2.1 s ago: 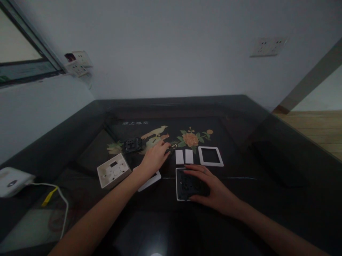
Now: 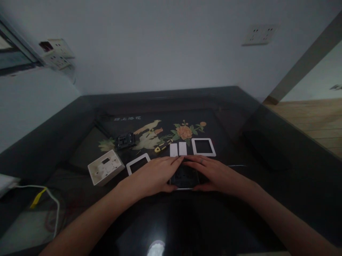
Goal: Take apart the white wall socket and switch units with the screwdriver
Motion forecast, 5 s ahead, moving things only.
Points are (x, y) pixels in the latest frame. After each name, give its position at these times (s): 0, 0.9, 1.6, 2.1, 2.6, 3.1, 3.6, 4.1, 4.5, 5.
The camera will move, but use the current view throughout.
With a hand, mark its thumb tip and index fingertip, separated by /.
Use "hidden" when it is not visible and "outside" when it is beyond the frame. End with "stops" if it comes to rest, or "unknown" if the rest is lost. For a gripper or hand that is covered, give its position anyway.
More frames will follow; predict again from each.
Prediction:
dark grey switch module: (184, 176) (184, 176) (183, 174) (184, 166) (187, 156) (189, 158) (188, 157) (190, 164) (191, 165) (187, 154)
left hand: (173, 186)/(184, 160) (173, 187)/(182, 161) (173, 185)/(182, 162) (177, 173)/(186, 159) (181, 157)/(185, 155) (185, 166)/(188, 152) (183, 165)/(186, 150) (184, 169)/(189, 158) (184, 174)/(189, 159) (187, 160)/(185, 149)
right hand: (195, 187)/(183, 164) (194, 191)/(185, 165) (193, 187)/(185, 165) (194, 174)/(185, 159) (195, 163)/(190, 155) (198, 166)/(193, 160) (203, 158)/(190, 156) (197, 161)/(197, 161) (203, 150)/(202, 153) (196, 157)/(195, 165)

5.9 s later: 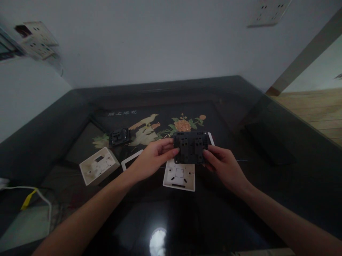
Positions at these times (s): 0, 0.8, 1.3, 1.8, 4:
dark grey switch module: (191, 148) (191, 154) (191, 157) (185, 164) (130, 152)
left hand: (182, 152)/(185, 149) (183, 153)/(181, 153) (185, 159)/(181, 163) (157, 136)/(153, 140) (123, 150)/(128, 145)
right hand: (198, 151)/(202, 162) (201, 156)/(210, 169) (202, 158)/(210, 172) (197, 162)/(202, 175) unknown

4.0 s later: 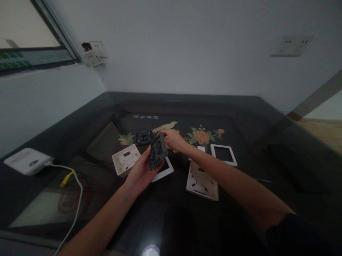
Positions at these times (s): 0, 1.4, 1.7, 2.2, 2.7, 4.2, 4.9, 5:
dark grey switch module: (158, 151) (154, 145) (163, 151) (171, 159) (182, 178) (196, 172) (191, 173) (189, 175)
white square back box: (203, 182) (178, 136) (163, 131) stops
white square cover frame: (223, 154) (223, 154) (223, 154) (223, 155) (197, 143) (159, 156) stops
white switch rocker: (201, 149) (201, 149) (201, 149) (201, 149) (201, 149) (209, 170) (202, 174) (200, 175)
left hand: (152, 149)/(157, 145) (154, 147)/(152, 139) (161, 152)/(159, 144) (169, 158)/(167, 150) (180, 174)/(181, 162) (202, 186)/(194, 163) (197, 184)/(190, 163) (197, 182)/(188, 164)

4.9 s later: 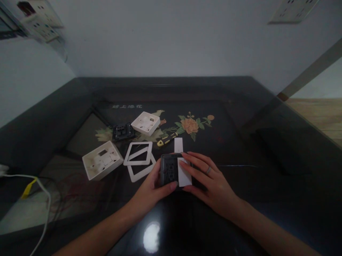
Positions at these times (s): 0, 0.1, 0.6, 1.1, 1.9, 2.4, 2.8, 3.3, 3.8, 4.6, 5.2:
dark grey switch module: (174, 170) (172, 172) (174, 181) (175, 186) (175, 182) (176, 181) (187, 166) (209, 159) (203, 167) (197, 178) (192, 184)
white switch rocker: (184, 172) (182, 173) (185, 185) (186, 190) (185, 188) (185, 186) (197, 170) (222, 162) (212, 169) (205, 180) (200, 188)
white switch rocker: (178, 145) (178, 145) (178, 145) (178, 145) (178, 145) (178, 145) (178, 145) (179, 145) (174, 159) (188, 178) (183, 186)
left hand: (179, 183)/(174, 158) (179, 181)/(172, 159) (180, 187)/(175, 170) (183, 194)/(178, 176) (180, 189)/(175, 172) (182, 190)/(176, 167) (184, 166)/(186, 151) (180, 151)/(180, 137) (176, 170)/(175, 148) (190, 190)/(193, 165) (184, 177)/(185, 164)
right hand: (184, 186)/(178, 162) (183, 188)/(176, 164) (188, 180)/(184, 162) (185, 183)/(184, 178) (183, 180)/(183, 174) (183, 179)/(183, 168) (191, 167)/(187, 157) (213, 158)/(208, 151) (204, 167)/(202, 160) (198, 179)/(195, 168) (194, 188)/(193, 171)

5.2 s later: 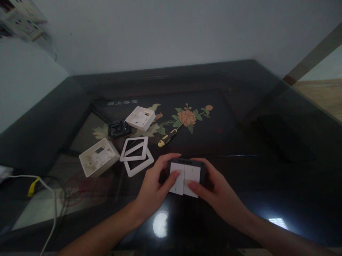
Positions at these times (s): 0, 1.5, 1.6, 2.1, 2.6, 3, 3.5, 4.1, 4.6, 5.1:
dark grey switch module: (186, 176) (187, 176) (186, 177) (186, 179) (190, 173) (190, 171) (186, 171) (152, 142) (148, 142) (151, 139)
white switch rocker: (192, 181) (193, 179) (193, 181) (193, 183) (197, 176) (197, 173) (191, 170) (155, 139) (151, 138) (154, 137)
white switch rocker: (177, 178) (178, 177) (178, 179) (177, 180) (182, 172) (182, 171) (177, 171) (147, 144) (144, 143) (148, 141)
yellow and black screwdriver: (167, 139) (167, 139) (167, 139) (167, 139) (167, 139) (167, 139) (167, 139) (167, 133) (166, 133) (157, 122)
left hand: (178, 170)/(179, 157) (184, 176)/(181, 157) (180, 171)/(181, 159) (179, 170)/(181, 158) (187, 187)/(183, 151) (184, 182)/(186, 156) (184, 185)/(185, 154) (152, 147)/(150, 131) (150, 145)/(146, 133) (152, 142)/(149, 132)
right hand: (187, 181)/(187, 164) (188, 178)/(185, 165) (188, 179)/(184, 165) (187, 181)/(182, 165) (193, 172)/(188, 159) (193, 169)/(190, 159) (185, 164)/(184, 156) (165, 129)/(163, 130) (161, 132)/(160, 125) (152, 128)/(152, 120)

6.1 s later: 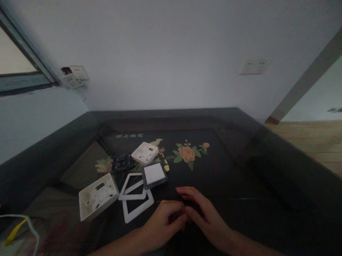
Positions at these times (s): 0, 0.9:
left hand: (187, 214)/(185, 228) (184, 222)/(188, 227)
right hand: (186, 208)/(178, 194) (182, 213)/(173, 203)

